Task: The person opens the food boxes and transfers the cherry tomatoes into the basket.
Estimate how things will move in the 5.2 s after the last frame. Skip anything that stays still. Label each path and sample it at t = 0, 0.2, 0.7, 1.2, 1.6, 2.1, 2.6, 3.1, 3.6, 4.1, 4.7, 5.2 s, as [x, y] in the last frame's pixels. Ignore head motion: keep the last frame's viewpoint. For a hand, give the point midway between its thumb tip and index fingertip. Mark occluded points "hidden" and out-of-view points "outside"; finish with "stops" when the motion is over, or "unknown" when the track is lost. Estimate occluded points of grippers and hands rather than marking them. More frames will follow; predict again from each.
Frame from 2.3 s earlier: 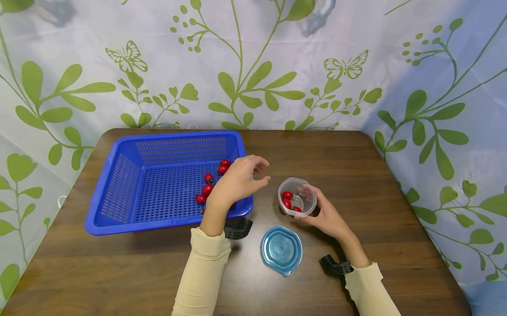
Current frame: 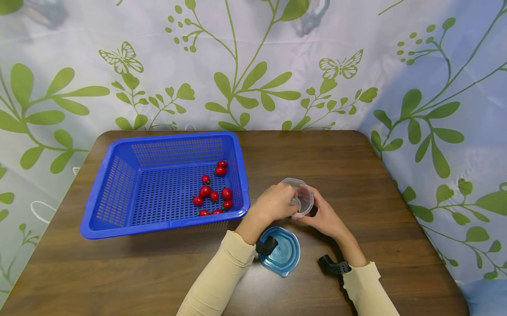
small cherry tomato with green stem: hidden hidden hidden hidden hidden hidden [300, 208] [303, 204] [303, 202] [300, 197] [291, 188] [283, 180]
left hand: [299, 206] [299, 206] [304, 208] [304, 210] [304, 210] [306, 210] [309, 213] [311, 210] [309, 209] [306, 200] [298, 190] [289, 184]

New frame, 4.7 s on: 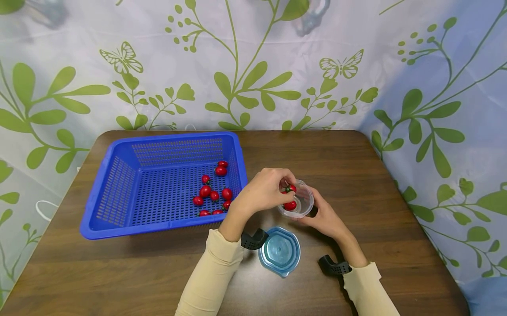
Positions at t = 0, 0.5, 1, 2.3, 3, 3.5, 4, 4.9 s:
small cherry tomato with green stem: [292, 188] [283, 180] [267, 171] [233, 164] hidden hidden hidden [220, 178]
left hand: [298, 190] [289, 184] [273, 174] [238, 165] [237, 167] [244, 166] [259, 168] [284, 179]

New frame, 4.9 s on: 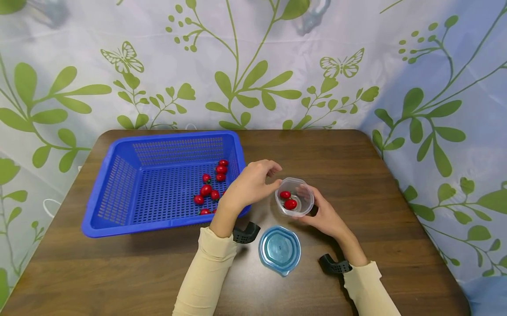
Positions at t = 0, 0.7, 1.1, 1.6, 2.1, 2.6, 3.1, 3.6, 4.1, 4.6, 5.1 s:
left hand: [285, 178] [301, 191] [304, 195] [303, 200] [301, 204] [303, 208] [304, 209] [305, 209] [308, 210] [308, 211] [307, 204]

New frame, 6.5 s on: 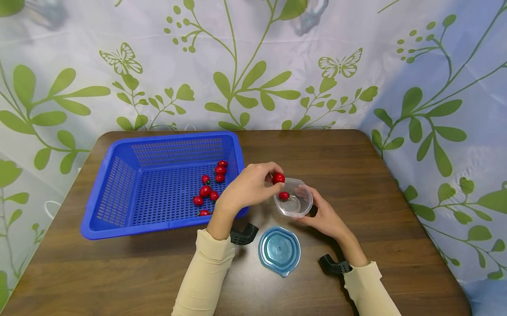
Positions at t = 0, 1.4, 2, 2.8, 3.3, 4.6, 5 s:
large red cherry tomato: [279, 178] [250, 167] [240, 165] [228, 174] hidden hidden hidden
left hand: [287, 182] [257, 170] [246, 168] [236, 175] [235, 177] [261, 171] [272, 176]

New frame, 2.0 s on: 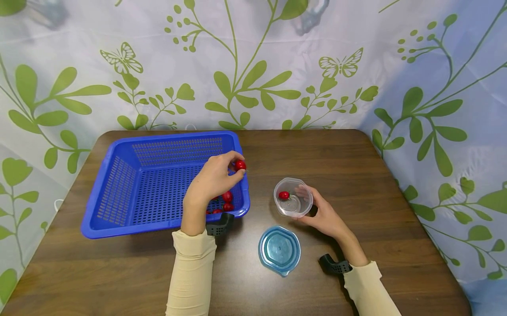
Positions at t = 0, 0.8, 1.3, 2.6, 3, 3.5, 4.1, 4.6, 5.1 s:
large red cherry tomato: [240, 165] [228, 174] hidden hidden hidden [217, 184] stops
left hand: [247, 168] [236, 174] [235, 176] [261, 171] [272, 176] [289, 184] [299, 191] [301, 197] [299, 203]

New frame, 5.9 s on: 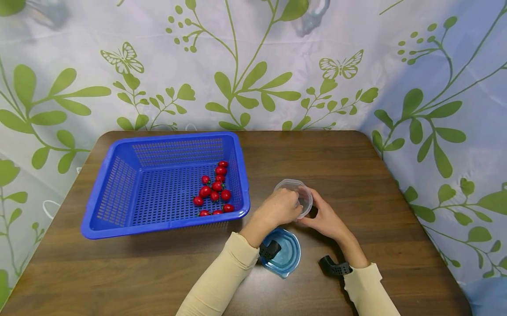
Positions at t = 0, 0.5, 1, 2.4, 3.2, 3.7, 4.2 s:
red cherry tomato: hidden hidden hidden [292, 189] [270, 174] [258, 167] [242, 164]
left hand: [302, 208] [304, 210] [307, 212] [303, 191] [280, 178] [265, 172] [249, 167]

